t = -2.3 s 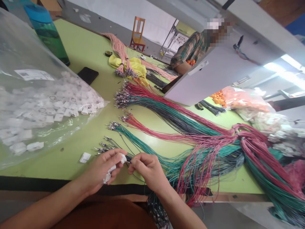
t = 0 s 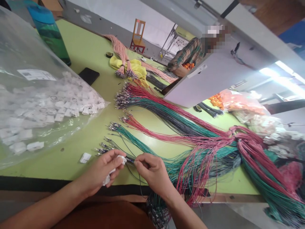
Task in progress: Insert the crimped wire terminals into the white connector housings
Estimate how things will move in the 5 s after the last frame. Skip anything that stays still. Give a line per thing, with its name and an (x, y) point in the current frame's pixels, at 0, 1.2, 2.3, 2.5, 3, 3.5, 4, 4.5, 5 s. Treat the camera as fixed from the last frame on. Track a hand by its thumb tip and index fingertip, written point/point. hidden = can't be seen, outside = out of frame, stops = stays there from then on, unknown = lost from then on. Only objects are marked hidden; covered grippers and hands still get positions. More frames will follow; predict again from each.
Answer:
white connector housing: (122, 160) (124, 163) (123, 161) (123, 160) (124, 161) (123, 160) (124, 163) outside hidden
white connector housing: hidden hidden hidden hidden hidden hidden hidden (111, 167) (120, 172)
handful of white connector housings: (108, 178) (108, 182) (108, 179) (108, 179) (108, 179) (108, 178) (109, 182) (103, 176) (108, 190)
green crimped wire: (135, 162) (138, 174) (139, 171) (139, 172) (140, 173) (140, 175) (141, 185) hidden hidden
red crimped wire: hidden hidden (167, 128) (173, 128) (144, 153) (135, 160) (130, 163) hidden hidden
left hand: (124, 156)/(124, 157) (127, 158)/(125, 159) (125, 157)/(125, 158) (126, 157)/(125, 158) (126, 158)/(126, 158) (125, 156)/(124, 156) (128, 159)/(126, 160) (123, 157)/(122, 156) (119, 179)/(126, 175)
right hand: (137, 161)/(135, 167) (135, 155)/(134, 161) (169, 130)/(166, 130) (174, 129)/(172, 128) (151, 151)/(149, 154) (138, 158)/(135, 163) (134, 160)/(132, 167) (163, 194)/(161, 211) (146, 159)/(143, 163)

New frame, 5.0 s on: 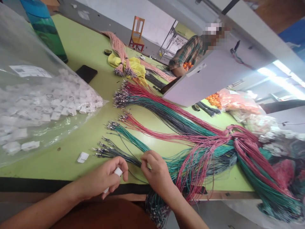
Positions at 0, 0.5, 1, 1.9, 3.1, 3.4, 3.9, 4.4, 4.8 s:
white connector housing: (118, 172) (122, 174) (121, 169) (121, 161) (122, 161) (121, 164) (121, 160) stops
handful of white connector housings: (106, 190) (104, 197) (103, 194) (105, 177) (107, 178) (106, 185) (106, 178) stops
black crimped wire: (142, 165) (141, 164) (122, 179) (131, 164) (135, 177) stops
green crimped wire: hidden hidden hidden hidden (148, 148) (123, 168) (135, 159) (134, 162) (135, 162)
left hand: (118, 179)/(125, 175) (128, 178)/(129, 179) (127, 168)/(126, 176) (122, 155)/(124, 158) (125, 156)/(127, 158) (127, 165)/(128, 164) (123, 156)/(124, 158) stops
right hand: (145, 158)/(141, 162) (144, 162)/(143, 167) (129, 173)/(129, 175) (135, 161)/(131, 168) (150, 147)/(146, 150) (131, 163)/(130, 166) (136, 158)/(134, 162) (138, 163)/(136, 166) (138, 160)/(135, 166)

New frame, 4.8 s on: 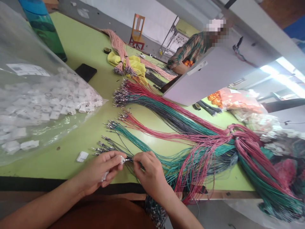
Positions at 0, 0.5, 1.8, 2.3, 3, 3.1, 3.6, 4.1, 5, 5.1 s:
white connector housing: hidden hidden hidden hidden hidden hidden hidden (118, 168) (120, 159) (120, 159)
green crimped wire: (134, 161) (128, 164) (136, 172) (136, 180) hidden hidden hidden hidden hidden hidden
red crimped wire: hidden hidden (146, 147) (132, 160) (129, 161) (127, 161) hidden hidden hidden hidden
black crimped wire: hidden hidden hidden hidden hidden hidden hidden (147, 169) (131, 162) (132, 161)
left hand: (123, 156)/(124, 158) (125, 159)/(126, 163) (125, 156)/(127, 157) (124, 156)/(126, 157) (125, 159)/(128, 159) (125, 160)/(128, 159) (119, 159)/(120, 156) (123, 166)/(126, 165) (122, 157)/(123, 155) (123, 157)/(123, 156)
right hand: (137, 159)/(134, 165) (130, 163)/(128, 168) (152, 147)/(150, 150) (135, 159)/(133, 164) (130, 161)/(130, 167) (129, 161)/(129, 168) (149, 185)/(150, 196) (147, 170)/(147, 172) (135, 160)/(133, 166) (135, 159)/(133, 166)

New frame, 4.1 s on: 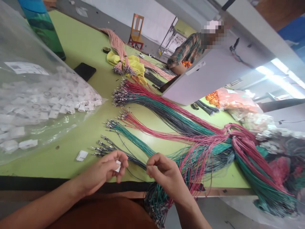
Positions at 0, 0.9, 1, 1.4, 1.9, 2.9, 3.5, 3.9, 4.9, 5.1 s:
white connector housing: (118, 166) (119, 157) (120, 157) (118, 157) (119, 157) (119, 156) (119, 157) (120, 158) stops
black crimped wire: (146, 166) (130, 160) (131, 159) (124, 160) (133, 174) (132, 172) (131, 172) (131, 173) (133, 172) (135, 175)
green crimped wire: hidden hidden hidden hidden (139, 144) (131, 156) (129, 160) (126, 158) (136, 169) (137, 170)
red crimped wire: hidden hidden hidden hidden hidden hidden hidden hidden (171, 126) (162, 135)
left hand: (122, 164)/(126, 163) (122, 155)/(122, 154) (122, 155)/(123, 154) (124, 157)/(123, 155) (123, 155)/(123, 154) (122, 152)/(122, 153) (122, 154)/(123, 154) (122, 157)/(123, 154) (124, 154)/(124, 155) (124, 155)/(125, 155)
right hand: (146, 167)/(147, 170) (134, 158)/(132, 164) (135, 158)/(133, 164) (126, 160)/(125, 165) (138, 146)/(136, 149) (134, 155)/(132, 159) (133, 158)/(132, 165) (128, 156)/(129, 163) (173, 129)/(171, 129) (162, 137)/(160, 139)

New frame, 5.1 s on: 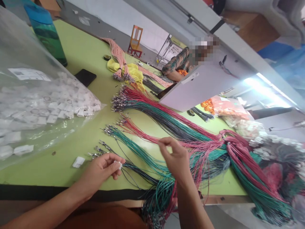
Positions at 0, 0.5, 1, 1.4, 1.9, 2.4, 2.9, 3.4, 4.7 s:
handful of white connector housings: hidden hidden hidden hidden hidden hidden (66, 134) (35, 127) (104, 182)
red crimped wire: (159, 142) (129, 163) (123, 164) (123, 164) hidden hidden hidden hidden hidden
black crimped wire: hidden hidden hidden hidden hidden hidden hidden (136, 167) (128, 166)
left hand: (122, 162)/(122, 162) (121, 160)/(121, 161) (124, 165)/(123, 164) (125, 164)/(123, 163) (117, 156)/(120, 164) (36, 133)/(23, 120) (69, 136)/(67, 126) (49, 125)/(50, 123) (118, 161)/(118, 163)
right hand: (159, 143)/(157, 145) (132, 162)/(129, 166) (125, 164)/(125, 171) (128, 164)/(127, 171) unknown

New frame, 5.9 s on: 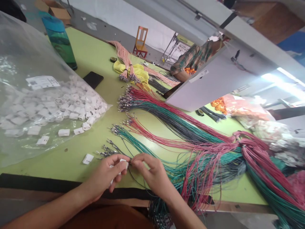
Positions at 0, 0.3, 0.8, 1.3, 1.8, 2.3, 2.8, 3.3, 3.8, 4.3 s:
handful of white connector housings: (112, 181) (111, 180) (114, 171) (111, 177) (111, 176) (111, 176) (112, 178) stops
black crimped wire: (130, 164) (136, 179) stops
green crimped wire: hidden (143, 149) (131, 167) (137, 159) (138, 163) (137, 163) (132, 165) (130, 164) (142, 175) (142, 183)
red crimped wire: hidden hidden hidden hidden hidden hidden hidden hidden (163, 139) (134, 162)
left hand: (128, 160)/(127, 160) (127, 160)/(127, 161) (131, 167)/(131, 166) (125, 158)/(126, 158) (124, 158)/(126, 157) (125, 157)/(126, 158) (126, 160)/(128, 161) (129, 160)/(129, 160) (128, 159)/(128, 159) (126, 160)/(127, 158)
right hand: (136, 159)/(134, 165) (144, 150)/(143, 155) (134, 169)/(135, 170) (138, 160)/(137, 162) (141, 162)/(140, 167) (141, 161)/(139, 168) (136, 164)/(134, 170) (135, 162)/(132, 167) (164, 140)/(161, 141) (139, 162)/(136, 166)

